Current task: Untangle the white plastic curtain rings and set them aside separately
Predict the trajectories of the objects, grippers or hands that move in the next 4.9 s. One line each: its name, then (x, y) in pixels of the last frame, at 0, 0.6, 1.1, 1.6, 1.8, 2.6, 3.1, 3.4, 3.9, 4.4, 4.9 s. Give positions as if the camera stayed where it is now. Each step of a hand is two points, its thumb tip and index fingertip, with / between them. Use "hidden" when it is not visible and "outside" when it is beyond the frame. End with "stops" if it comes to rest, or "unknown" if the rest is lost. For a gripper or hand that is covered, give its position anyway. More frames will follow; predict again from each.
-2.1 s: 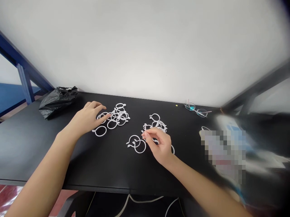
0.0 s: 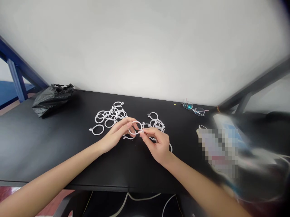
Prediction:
white plastic curtain ring: (135, 128) (132, 135) (132, 135) (132, 137) (131, 135) (107, 120) stops
white plastic curtain ring: (130, 134) (130, 134) (130, 134) (130, 134) (130, 134) (130, 134) (132, 136) (133, 131) (134, 132) (135, 133) (139, 131)
left hand: (132, 123)/(138, 126) (134, 137)/(134, 135) (135, 137)/(133, 136) (136, 138)/(134, 138) (134, 137)/(133, 134) (115, 119)/(111, 116) (126, 123)/(125, 125) (133, 135)/(132, 129) (132, 132)/(128, 137) (136, 135)/(141, 128) (136, 138)/(145, 125)
right hand: (142, 134)/(141, 133) (138, 140)/(133, 139) (139, 141)/(135, 142) (138, 139)/(134, 138) (140, 137)/(137, 130) (135, 138)/(131, 136) (132, 141)/(133, 145) (134, 138)/(133, 141) (134, 140)/(135, 136) (133, 139)/(132, 139) (140, 132)/(140, 133)

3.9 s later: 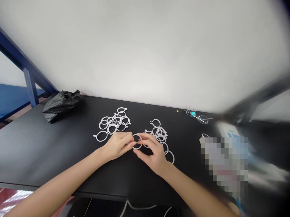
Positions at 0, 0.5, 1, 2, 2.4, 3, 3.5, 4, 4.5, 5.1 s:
white plastic curtain ring: (137, 142) (138, 143) (141, 141) (135, 152) (132, 154) (129, 157) (131, 168) hidden hidden (112, 126)
left hand: (135, 142)/(130, 146) (138, 145)/(144, 138) (138, 147)/(147, 135) (134, 152)/(130, 157) (134, 153)/(128, 160) (133, 155)/(130, 158) (136, 166)/(132, 168) (127, 162)/(130, 164) (127, 131)/(123, 132) (116, 129)/(115, 125)
right hand: (136, 149)/(138, 145) (136, 149)/(135, 148) (143, 142)/(143, 143) (137, 153)/(144, 163) (137, 155)/(144, 165) (140, 159)/(145, 167) (141, 162)/(146, 169) (145, 156)/(148, 168) (147, 156)/(150, 167) (146, 151)/(137, 153)

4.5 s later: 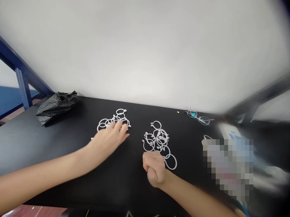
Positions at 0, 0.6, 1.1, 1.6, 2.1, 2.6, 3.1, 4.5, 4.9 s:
white plastic curtain ring: (157, 125) (157, 125) (157, 125) (157, 124) (142, 148) (135, 161) (139, 159) (108, 124) (110, 132)
left hand: (126, 134)/(122, 136) (115, 132)/(113, 128) (149, 129)/(156, 129) (151, 123)/(151, 125) (134, 147)/(135, 150) (129, 161)/(128, 160) (136, 154)/(137, 160) (111, 122)/(113, 122) (114, 125)/(118, 124)
right hand: (148, 161)/(151, 174) (147, 156)/(138, 158) (147, 156)/(139, 162) (147, 155)/(139, 160) (136, 157)/(145, 136) (125, 174)/(129, 156) (131, 164)/(135, 163) (136, 158)/(134, 149) (136, 155)/(133, 152)

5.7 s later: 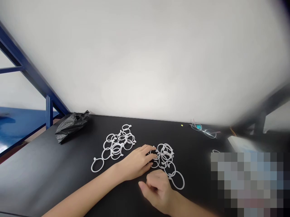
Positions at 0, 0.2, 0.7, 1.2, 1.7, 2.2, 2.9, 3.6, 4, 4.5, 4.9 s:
white plastic curtain ring: (154, 155) (154, 155) (153, 156) (154, 163) (155, 159) (147, 158) (145, 156) (142, 149) (144, 151) (139, 161) (137, 169)
left hand: (151, 162)/(157, 159) (151, 162)/(154, 159) (150, 161)/(152, 161) (153, 169)/(151, 169) (154, 166)/(152, 170) (145, 148)/(140, 158) (145, 147)/(139, 158) (139, 144)/(135, 155) (141, 145)/(139, 157) (141, 157)/(144, 158) (132, 175)/(141, 166)
right hand: (142, 182)/(155, 194) (143, 180)/(156, 193) (143, 179)/(155, 192) (144, 180)/(156, 195) (146, 178)/(156, 194) (149, 168)/(154, 162) (153, 159)/(153, 161) (154, 158)/(153, 163) (150, 158)/(151, 157) (146, 164)/(143, 163) (144, 173)/(141, 171)

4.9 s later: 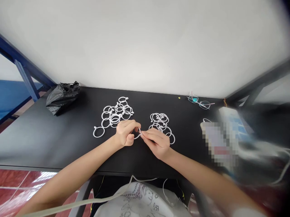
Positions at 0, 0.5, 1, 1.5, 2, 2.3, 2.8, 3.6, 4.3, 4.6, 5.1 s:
white plastic curtain ring: (137, 133) (136, 134) (133, 117) (131, 118) (129, 119) (128, 119) (128, 119) (128, 119) hidden hidden hidden
white plastic curtain ring: hidden hidden hidden (154, 119) (158, 120) (151, 120) (146, 119) (141, 134) (132, 115) stops
left hand: (132, 137)/(141, 131) (135, 134)/(142, 132) (143, 118)/(136, 115) (137, 116)/(133, 113) (140, 115)/(139, 112) (148, 127)/(152, 116) (146, 117)/(145, 122) (140, 129)/(144, 135) (139, 116)/(136, 116) (141, 117)/(141, 118) (145, 123)/(150, 119)
right hand: (143, 136)/(140, 135) (145, 137)/(141, 137) (154, 127)/(150, 125) (152, 121)/(151, 121) (157, 117)/(154, 116) (157, 121)/(154, 120) (152, 125)/(152, 119) (145, 136)/(141, 137) (149, 123)/(149, 121) (150, 123)/(148, 121) (151, 119)/(151, 117)

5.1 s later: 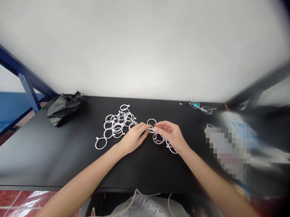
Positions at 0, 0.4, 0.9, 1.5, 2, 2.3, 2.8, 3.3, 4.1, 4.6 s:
white plastic curtain ring: (152, 130) (147, 136) (145, 137) (143, 132) (144, 132) (139, 128) (139, 120) (140, 120) (140, 120) hidden
white plastic curtain ring: (152, 123) (152, 123) (152, 123) (152, 123) (152, 123) (152, 123) (151, 122) (150, 122) (148, 127) (147, 127)
left hand: (148, 132)/(153, 128) (150, 131)/(154, 131) (148, 136)/(148, 134) (150, 135)/(149, 128) (151, 134)/(148, 128) (147, 133)/(141, 125) (139, 121)/(139, 120) (143, 127)/(146, 119) (149, 133)/(150, 123) (149, 134)/(147, 121)
right hand: (155, 128)/(155, 126) (153, 135)/(151, 129) (152, 137)/(148, 134) (154, 137)/(151, 133) (154, 137)/(150, 134) (156, 128)/(155, 123) (158, 126)/(152, 125) (152, 128)/(151, 123) (155, 128)/(153, 126) (156, 130)/(154, 128)

